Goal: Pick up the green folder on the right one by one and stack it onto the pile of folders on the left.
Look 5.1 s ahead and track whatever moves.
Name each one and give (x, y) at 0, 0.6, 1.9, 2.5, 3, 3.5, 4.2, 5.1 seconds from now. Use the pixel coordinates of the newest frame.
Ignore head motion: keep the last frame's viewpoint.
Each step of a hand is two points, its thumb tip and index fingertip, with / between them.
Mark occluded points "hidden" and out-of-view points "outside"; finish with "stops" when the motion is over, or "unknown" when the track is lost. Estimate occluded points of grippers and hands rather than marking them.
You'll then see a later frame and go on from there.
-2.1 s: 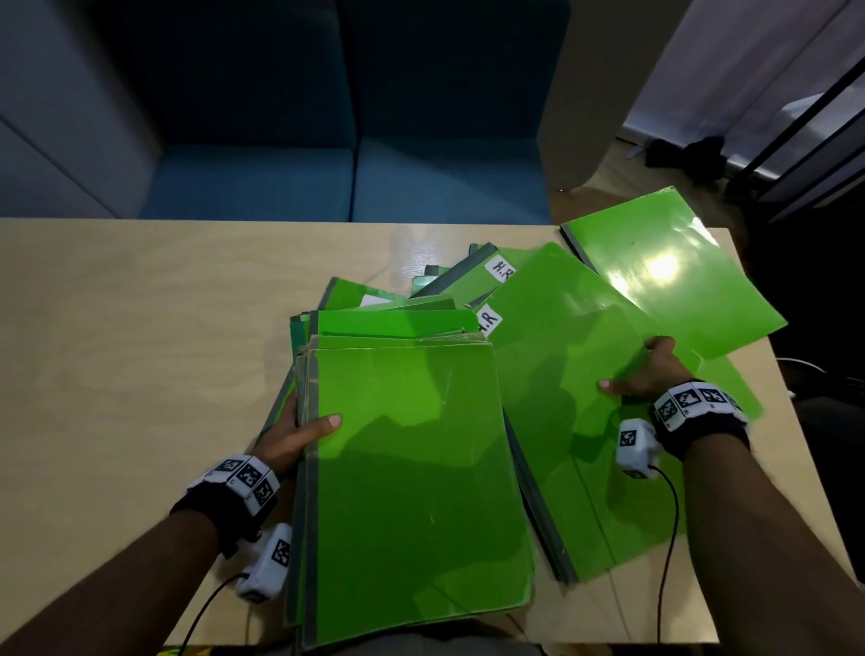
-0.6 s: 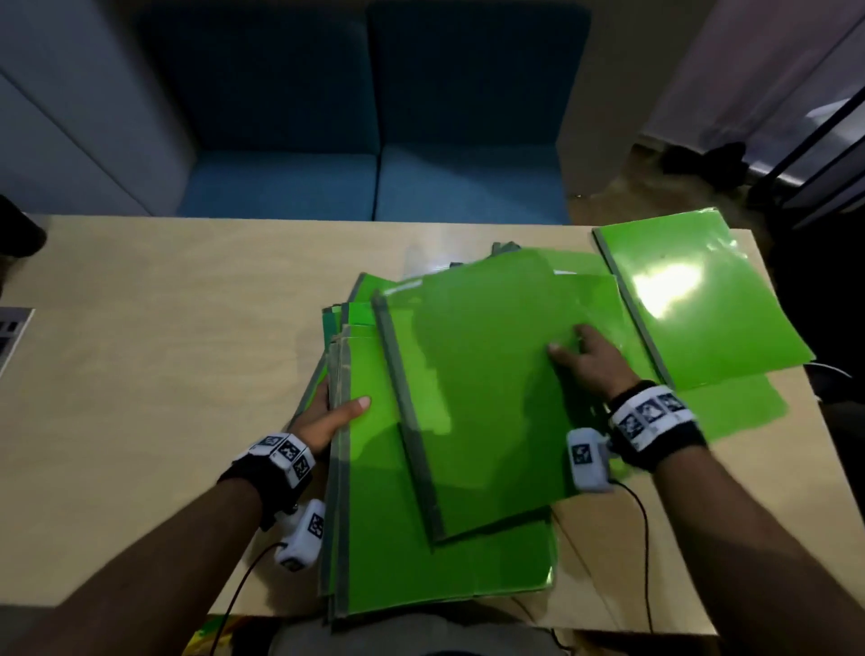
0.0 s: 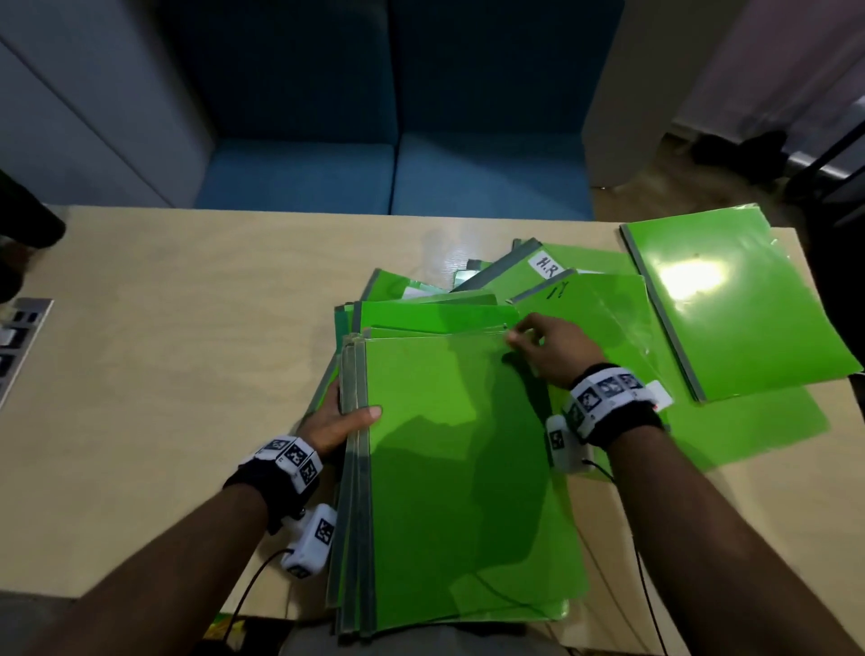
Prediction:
pile of green folders: (453, 473) (436, 465) (372, 460) (355, 472) (355, 457) (330, 456) (278, 442) (283, 444)
green folder with grey spine: (466, 476) (445, 472) (380, 467) (347, 572) hidden hidden hidden hidden
green folders marked IT and H.R.: (595, 331) (576, 362) (538, 307) (278, 417) (242, 449) (264, 450) (219, 426) (269, 437)
green folder labelled ADMIN: hidden hidden (501, 412) (501, 412) (501, 412) (515, 363) (486, 400) (564, 369)
glossy green folder: (737, 302) (737, 302) (737, 302) (737, 302) (737, 302) (737, 302) (737, 302) (477, 380)
left hand: (385, 408)/(354, 370) (353, 421)/(334, 381) (277, 426)/(267, 392) (274, 414)/(264, 385) (262, 417)/(251, 382) (244, 416)/(209, 393) (186, 404)/(175, 380) (199, 405)/(180, 393)
right hand: (504, 338)/(514, 333) (624, 348)/(645, 337) (627, 255)/(684, 235) (419, 319)/(445, 291) (339, 362)/(360, 321) (470, 370)/(492, 329) (502, 380)/(533, 319) (600, 362)/(664, 361)

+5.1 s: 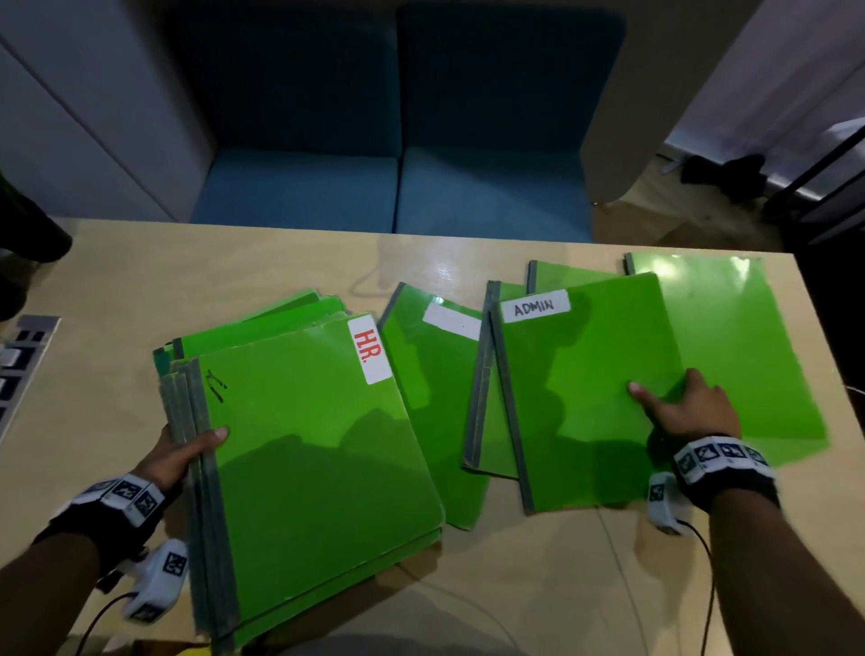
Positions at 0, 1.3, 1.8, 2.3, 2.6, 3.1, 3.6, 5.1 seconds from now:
pile of green folders: (308, 467) (313, 466) (323, 463) (310, 479) (292, 470) (264, 467) (232, 483) (234, 484)
green folders marked IT and H.R.: (318, 467) (324, 465) (333, 462) (281, 492) hidden hidden hidden hidden
green folder labelled ADMIN: (595, 392) (538, 390) (446, 369) (319, 395) (260, 471) (184, 486) (182, 492) (186, 506)
glossy green folder: (497, 399) (476, 429) hidden hidden hidden hidden hidden hidden
green folder labelled SECURITY: (568, 275) (568, 275) (568, 275) (568, 275) (568, 275) (568, 275) (568, 275) (439, 412)
green HR folder with blank white label: (435, 392) (435, 392) (435, 392) (435, 392) (435, 392) (351, 400) (183, 412) (183, 412)
light green folder with grey spine: (483, 301) (483, 301) (483, 301) (483, 301) (483, 301) (483, 301) (470, 328) (375, 398)
left hand: (226, 429)/(202, 416) (232, 428)/(199, 415) (231, 432)/(202, 413) (214, 429)/(188, 412) (166, 436)/(186, 405) (169, 434)/(149, 411) (130, 471)/(120, 446) (132, 461)/(131, 451)
right hand: (625, 384)/(682, 382) (579, 374)/(630, 359) (518, 328)/(529, 321) (419, 339)/(446, 315) (366, 410)/(400, 375) (362, 390)/(378, 351) (453, 371)/(489, 341) (501, 429)/(543, 383)

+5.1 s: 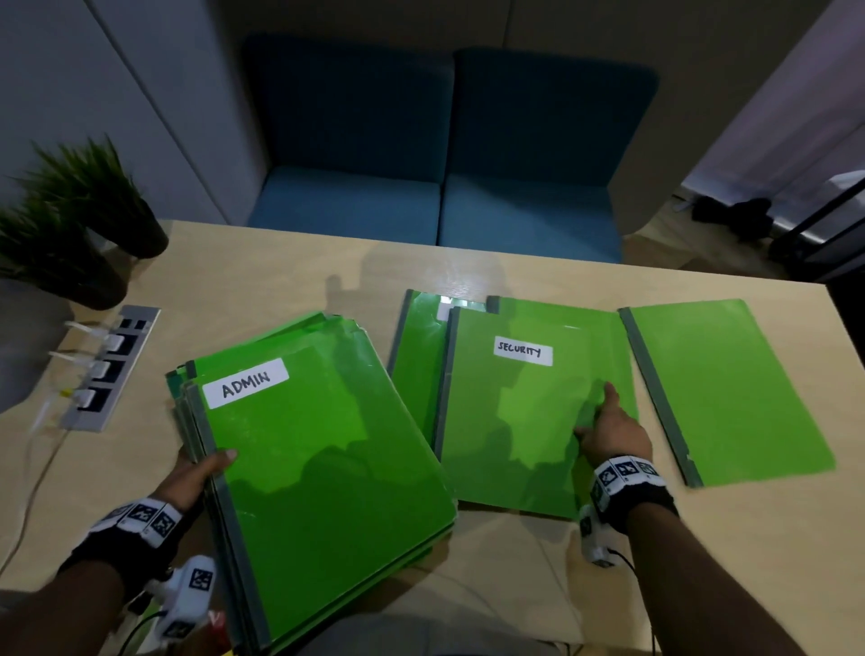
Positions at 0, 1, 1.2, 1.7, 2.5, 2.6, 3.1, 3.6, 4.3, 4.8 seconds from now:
pile of green folders: (318, 473) (326, 474) (326, 476) (311, 471) (365, 466) (391, 466) (453, 468) (446, 468) (452, 466) (450, 473)
green folder labelled SECURITY: (538, 406) (535, 360) (496, 352) (309, 463) (369, 460) (398, 463) (473, 466) (466, 466) (472, 464) (464, 469)
green HR folder with blank white label: (422, 372) (422, 372) (422, 372) (422, 372) (485, 353) (531, 351) (685, 424) (698, 419) (672, 383) (659, 324)
plain light green folder: (727, 392) (727, 392) (727, 392) (727, 392) (727, 392) (727, 392) (727, 392) (636, 380) (607, 362) (620, 348)
light green folder with grey spine: (473, 392) (449, 379) (401, 367) hidden hidden hidden hidden hidden hidden hidden
left hand: (237, 444)/(222, 437) (236, 450)/(218, 435) (241, 446)/(224, 429) (238, 432)/(208, 425) (280, 439)/(248, 412) (319, 433)/(282, 400) (399, 428)/(354, 389) (377, 431)/(350, 395) (394, 428)/(353, 387) (379, 427)/(344, 392)
right hand: (575, 430)/(614, 388) (604, 353)/(617, 328) (572, 334)/(579, 302) (387, 407)/(399, 393) (533, 353)/(548, 343) (576, 348)/(589, 337) (710, 420)/(728, 425) (704, 414)/(748, 432) (686, 379)/(697, 383) (686, 324)/(718, 281)

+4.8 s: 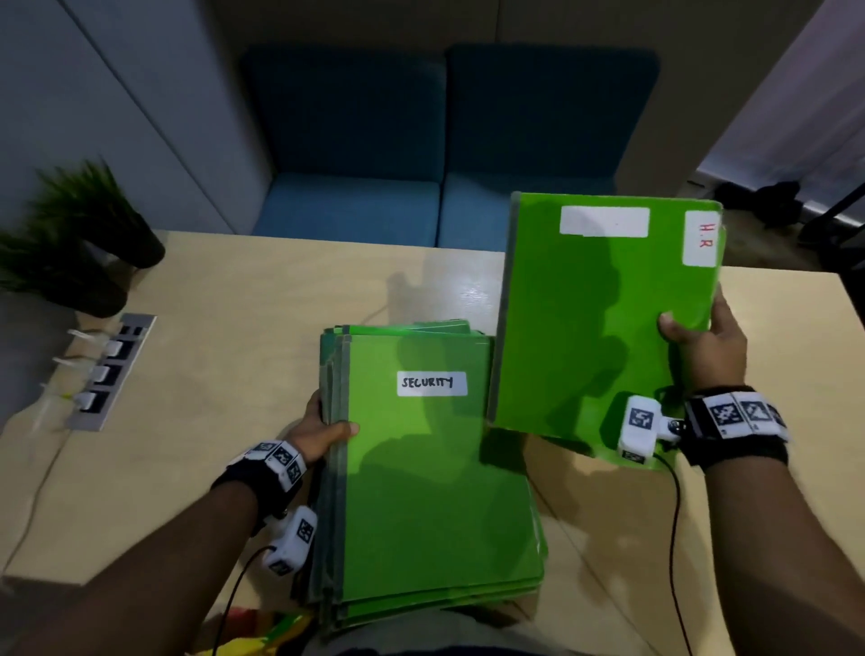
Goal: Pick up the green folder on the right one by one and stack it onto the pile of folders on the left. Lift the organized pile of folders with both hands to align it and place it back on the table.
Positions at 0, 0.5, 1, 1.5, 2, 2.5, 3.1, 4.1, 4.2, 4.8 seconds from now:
pile of green folders: (426, 473) (430, 466) (429, 476) (417, 462) (430, 439) (440, 317) (410, 317) (398, 318) (398, 320) (403, 328)
green folder labelled SECURITY: (432, 469) (437, 466) (425, 552) hidden hidden hidden hidden hidden hidden hidden
green HR folder with blank white label: (605, 322) (600, 277) (445, 409) (386, 450) (392, 443) (397, 381) (327, 427) (317, 419) (309, 426) (273, 415)
left hand: (354, 427)/(324, 393) (356, 425)/(326, 391) (361, 421)/(324, 388) (362, 420)/(336, 383) (374, 415)/(354, 345) (359, 398)/(343, 323) (336, 351)/(267, 245) (286, 279)/(231, 151) (301, 293)/(244, 151) (333, 374)/(339, 306)
right hand: (657, 320)/(691, 275) (661, 286)/(707, 237) (522, 380)/(534, 348) (485, 416)/(501, 395) (498, 365)/(497, 357) (535, 331)/(540, 294) (589, 218)/(508, 224) (553, 171)/(526, 193) (558, 174)/(537, 217) (562, 185)/(540, 223)

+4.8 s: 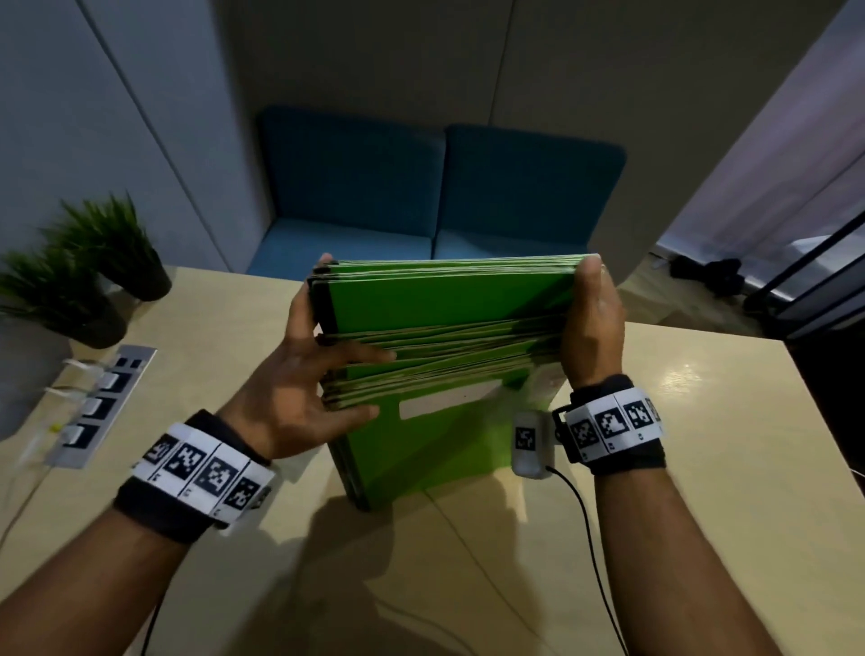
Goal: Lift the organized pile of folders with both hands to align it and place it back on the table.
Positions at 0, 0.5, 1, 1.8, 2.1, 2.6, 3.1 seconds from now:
pile of green folders: (446, 372) (448, 376) (451, 375) (452, 375) (451, 376) (372, 392) (183, 496)
green HR folder with blank white label: (443, 433) (447, 435) (447, 439) (443, 442) (444, 439) (373, 416) (177, 504)
left hand: (378, 412)/(392, 349) (377, 403)/(369, 375) (384, 398)/(365, 307) (381, 450)/(364, 381) (383, 461)/(369, 396) (315, 393)/(288, 335) (121, 437)/(122, 426)
right hand: (589, 260)/(561, 287) (547, 317)/(554, 284) (598, 297)/(564, 272) (536, 368)/(528, 347) (499, 421)/(515, 375) (426, 387)/(435, 355) (242, 453)/(279, 453)

